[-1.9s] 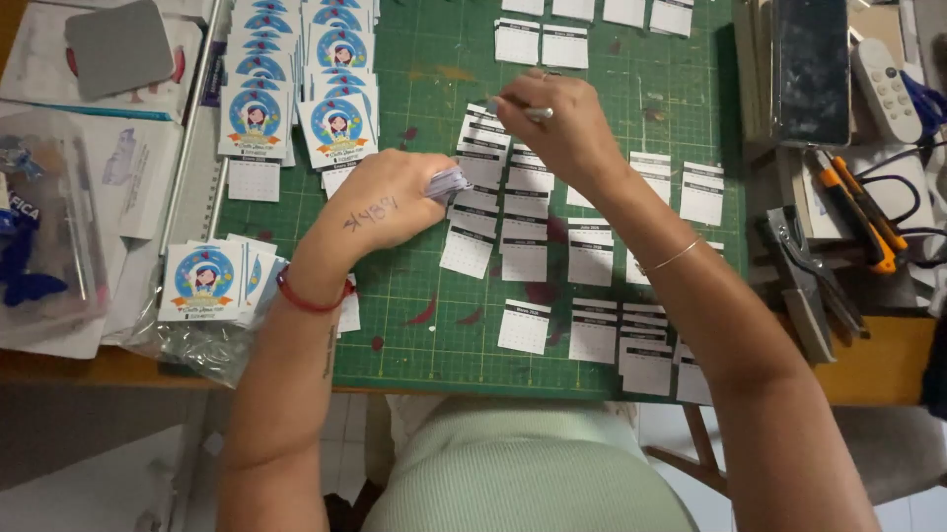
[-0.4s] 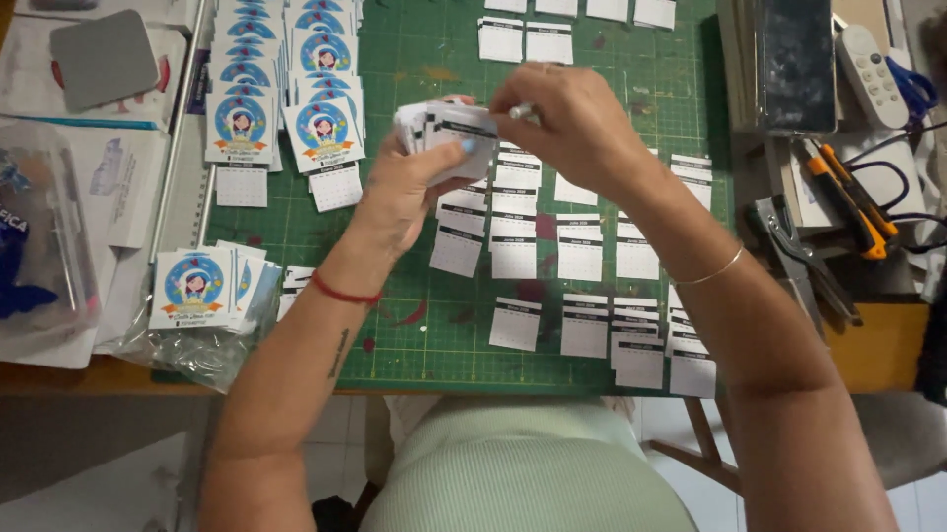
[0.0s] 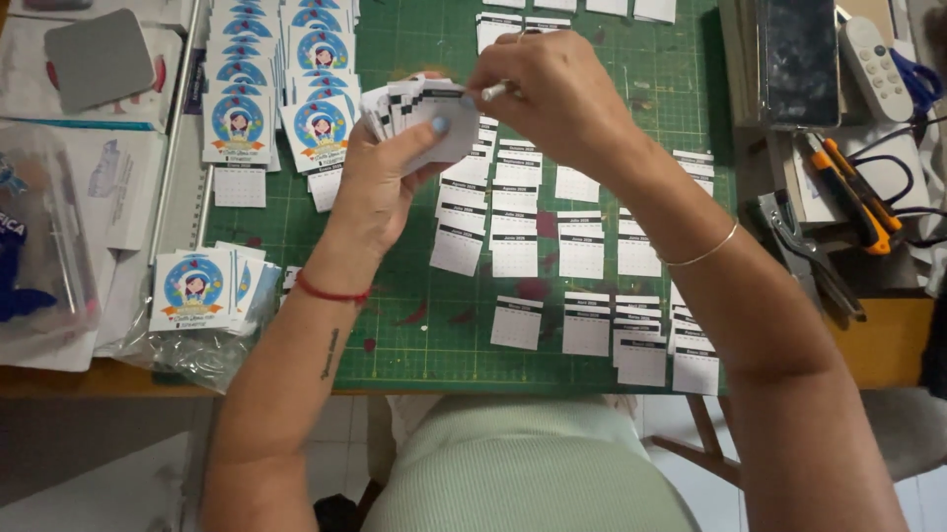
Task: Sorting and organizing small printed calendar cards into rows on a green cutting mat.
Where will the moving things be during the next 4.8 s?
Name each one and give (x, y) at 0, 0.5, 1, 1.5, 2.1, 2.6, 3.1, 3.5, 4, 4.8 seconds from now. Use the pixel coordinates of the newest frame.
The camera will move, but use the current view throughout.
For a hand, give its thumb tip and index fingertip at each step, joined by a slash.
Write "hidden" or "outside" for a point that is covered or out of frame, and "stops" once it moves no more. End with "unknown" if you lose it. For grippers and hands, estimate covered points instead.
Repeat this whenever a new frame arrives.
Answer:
stack of calendar cards: (417, 121) (418, 121) (506, 209) (500, 218) stops
white pen-shaped craft tool: (496, 92) (512, 95) (560, 73) (540, 92) (557, 74) (561, 83) (557, 77) (549, 88) stops
small calendar card: (445, 121) (463, 120) (538, 107) (526, 129) (534, 106) (530, 118) (525, 107) (520, 117) (527, 120) (529, 122)
left hand: (444, 124)/(432, 84) (444, 128)/(439, 115) (506, 231)/(528, 217) (499, 236)/(509, 230) (495, 234)/(500, 231) (491, 238)/(495, 232) (488, 237)/(498, 234) (488, 237)/(497, 234) (484, 236)/(501, 232) (496, 252)/(514, 234)
right hand: (473, 96)/(471, 92) (506, 74)/(486, 71) (565, 84)/(568, 91) (540, 101)/(557, 116) (557, 85)/(562, 85) (558, 104)/(558, 104) (555, 93)/(550, 87) (544, 103)/(543, 103) (551, 106)/(555, 119) (552, 111)/(543, 97)

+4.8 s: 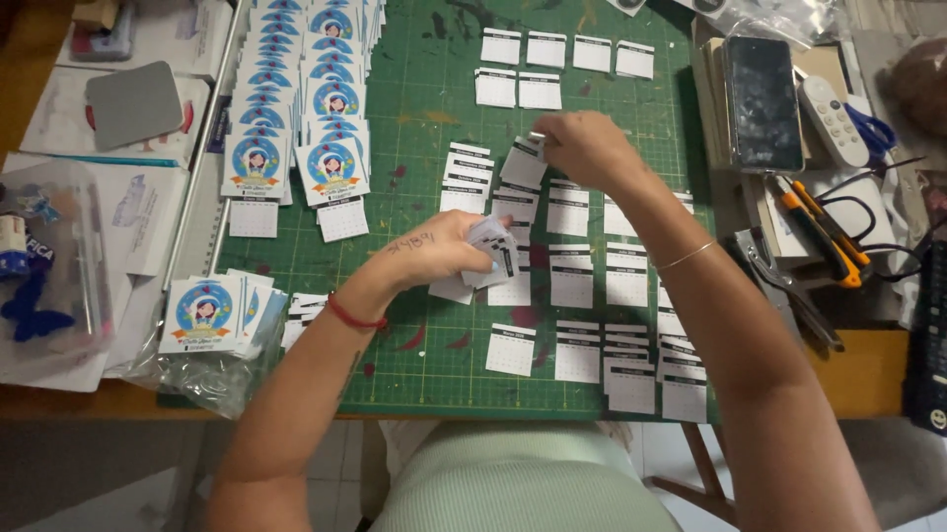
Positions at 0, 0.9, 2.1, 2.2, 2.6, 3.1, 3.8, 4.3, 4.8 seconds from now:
stack of calendar cards: (493, 250) (491, 250) (492, 251) (492, 252) (486, 239) (459, 188) (485, 184) (534, 174) (562, 245)
white pen-shaped craft tool: (539, 137) (537, 139) (529, 154) (529, 155) (598, 122) (601, 180) (625, 161) (643, 147) (619, 131)
small calendar card: hidden hidden hidden hidden hidden (483, 195) (514, 193) (588, 144) (594, 154)
left hand: (493, 279)/(510, 263) (492, 278)/(511, 258) (487, 277)/(506, 257) (488, 276)/(506, 256) (489, 258)/(503, 249) (479, 200)/(468, 176) (507, 193)/(508, 161) (564, 180)/(556, 152) (557, 270)/(573, 247)
right hand: (545, 153)/(537, 140) (545, 155)/(539, 149) (537, 165)/(527, 153) (536, 165)/(526, 154) (563, 101)/(567, 121) (579, 155)/(574, 183) (588, 141)/(580, 155) (621, 140)/(610, 139) (622, 136)/(617, 152)

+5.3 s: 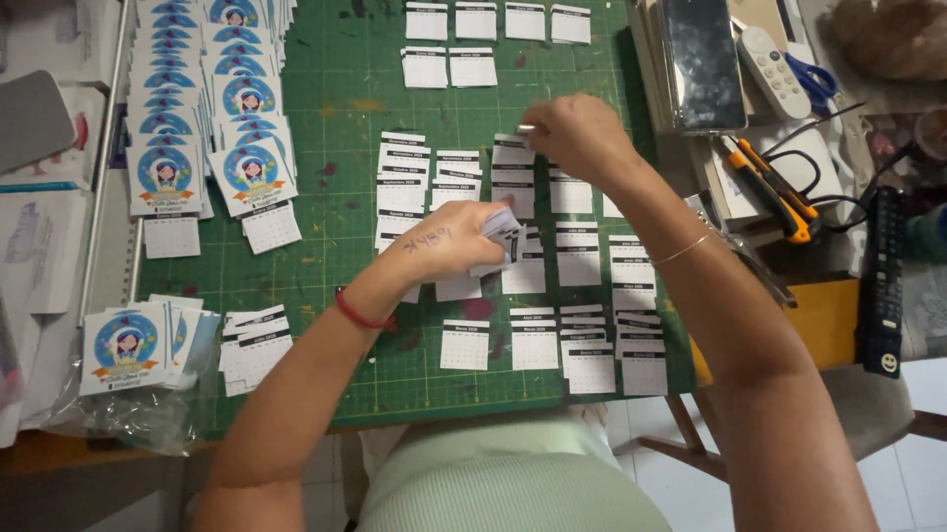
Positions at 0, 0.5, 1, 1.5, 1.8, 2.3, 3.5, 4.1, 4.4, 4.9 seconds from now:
stack of calendar cards: (500, 232) (501, 227) (489, 188) (500, 190) (565, 227) (569, 223) (553, 169) (554, 166) (554, 164) (539, 222)
white pen-shaped craft tool: (528, 129) (527, 130) (567, 171) (625, 121) (614, 101) (588, 118) (646, 149) (651, 148) (643, 150) (682, 269)
small calendar card: hidden hidden (508, 199) (568, 136) (587, 125) (574, 143) hidden hidden hidden (569, 148)
small calendar card: hidden hidden hidden hidden hidden hidden (568, 182) (581, 176) (584, 172) (594, 239)
left hand: (493, 259)/(494, 255) (503, 249)/(500, 244) (525, 198)/(513, 174) (517, 201)/(533, 172) (549, 253)/(559, 250) (551, 250)/(551, 241) (587, 185)/(587, 151) (585, 182)/(580, 137) (581, 181)/(579, 136) (571, 254)/(580, 201)
right hand: (525, 131)/(536, 142) (533, 136)/(524, 124) (535, 199)/(538, 185) (603, 128)/(595, 118) (614, 103)/(610, 100) (606, 115)/(597, 125) (604, 154)/(602, 156) (609, 171)/(601, 147) (606, 170)/(616, 158) (653, 209)/(621, 194)

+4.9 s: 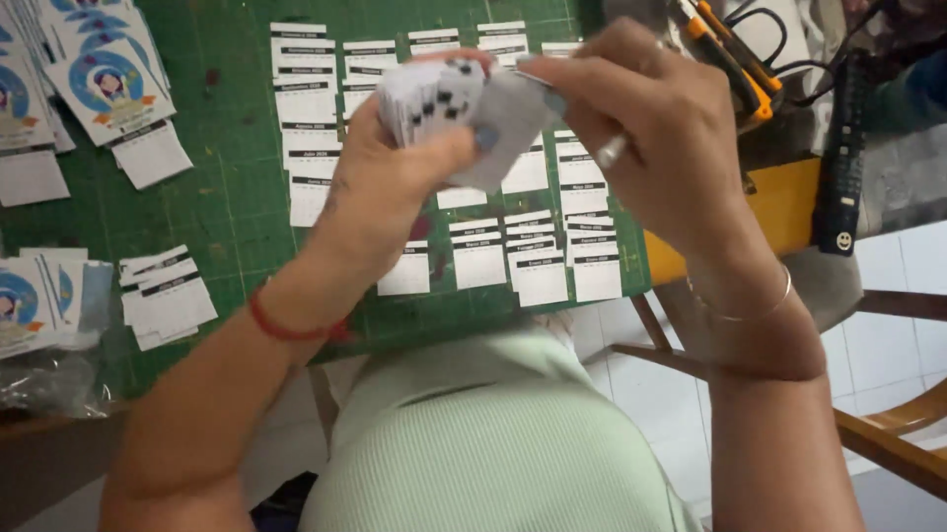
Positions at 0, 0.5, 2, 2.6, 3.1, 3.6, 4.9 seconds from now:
stack of calendar cards: (440, 108) (374, 309) (385, 358) (385, 361) (386, 359) (277, 330) (172, 327)
white pen-shaped craft tool: (611, 151) (597, 218) (437, 229) (436, 221) (405, 243) (404, 262) (352, 263)
small calendar card: (507, 124) (523, 203) (402, 232) (403, 240) (387, 241) (392, 234) (392, 234)
small calendar card: hidden hidden hidden hidden hidden (320, 332) (323, 268)
left hand: (484, 146)/(484, 74) (397, 328)/(418, 277) (360, 380)/(397, 341) (359, 383)/(396, 344) (362, 379)/(401, 340) (304, 345)/(297, 300) (167, 330)/(167, 270)
right hand: (576, 78)/(533, 60) (558, 179)/(544, 177) (435, 208)/(419, 202) (438, 216)/(421, 212) (404, 214)/(396, 219) (370, 228)/(377, 232) (364, 255)/(361, 250)

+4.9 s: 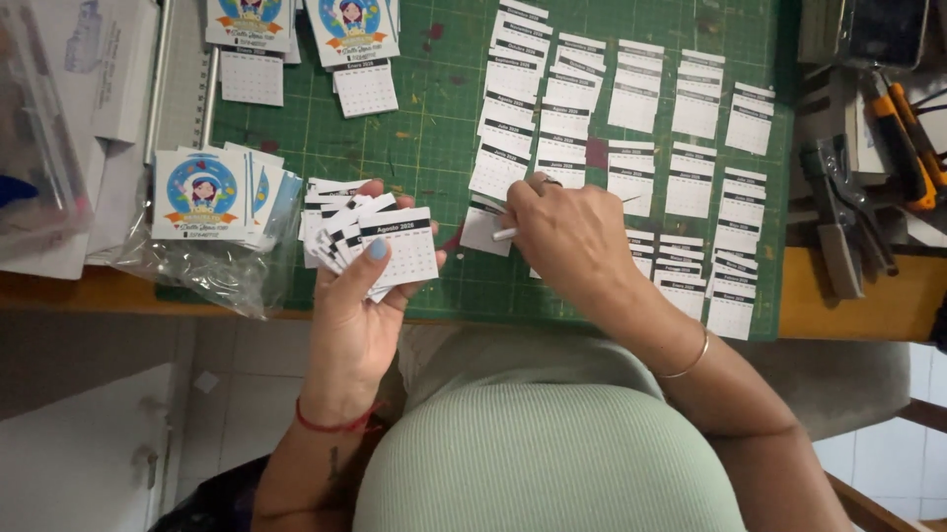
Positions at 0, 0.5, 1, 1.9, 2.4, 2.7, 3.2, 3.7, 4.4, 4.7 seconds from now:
stack of calendar cards: (373, 245) (378, 250) (388, 254) (451, 281) (445, 271) (467, 274) (597, 267) (620, 219) (625, 210) (626, 208)
white pen-shaped craft tool: (511, 232) (610, 272) (567, 306) (551, 344) (586, 384) (618, 395) (760, 87) (718, 68) (693, 77) (663, 81)
small calendar card: (401, 247) (411, 254) (427, 260) (500, 288) (500, 323) (536, 305) (701, 117) (682, 99) (659, 108) (643, 118)
left hand: (381, 247)/(373, 190) (402, 265)/(386, 194) (417, 272)/(394, 200) (485, 304)/(476, 240) (483, 296)/(478, 233) (497, 305)/(506, 247) (581, 283)/(628, 258) (597, 236)/(603, 234) (595, 228)/(597, 213) (596, 227)/(602, 220)
right hand: (524, 228)/(525, 221) (521, 230)/(503, 248) (493, 267)/(485, 249) (542, 273)/(518, 266) (549, 332)/(517, 324) (594, 317)/(553, 311) (732, 97)/(724, 89) (710, 79)/(711, 76) (683, 93)/(684, 85) (657, 89)/(658, 89)

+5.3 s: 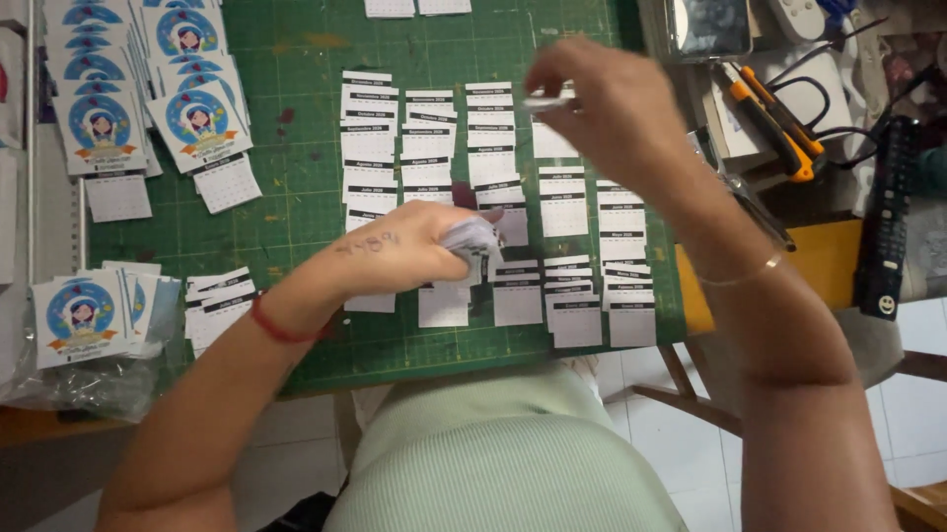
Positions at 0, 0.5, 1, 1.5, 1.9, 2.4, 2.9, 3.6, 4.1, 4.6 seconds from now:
stack of calendar cards: (472, 242) (502, 159) (504, 154) (553, 242) (546, 243) (546, 243) (547, 242) (550, 215) (546, 134) (555, 131)
white pen-shaped craft tool: (550, 102) (593, 130) (624, 125) (613, 106) (607, 116) (562, 124) (553, 135) (647, 94) (651, 129) (680, 126)
small calendar card: hidden (533, 178) (572, 145) (591, 130) (582, 141) (560, 148) (560, 152) (569, 150) hidden hidden
small calendar card: hidden hidden hidden hidden hidden hidden hidden hidden (577, 161) (614, 145)
left hand: (456, 272)/(466, 272) (540, 172)/(538, 127) (537, 172)/(532, 141) (538, 265)/(541, 263) (533, 265)/(568, 239) (533, 262)/(527, 261) (526, 261)/(524, 259) (551, 239)/(580, 227) (580, 144)/(564, 123) (596, 146)/(597, 100)
right hand: (539, 103)/(530, 91) (556, 151)/(566, 136) (604, 127)/(581, 113) (620, 112)/(614, 99) (611, 131)/(603, 110) (576, 128)/(562, 121) (569, 133)/(551, 129) (623, 86)/(630, 83) (602, 147)/(621, 126) (642, 127)/(634, 78)

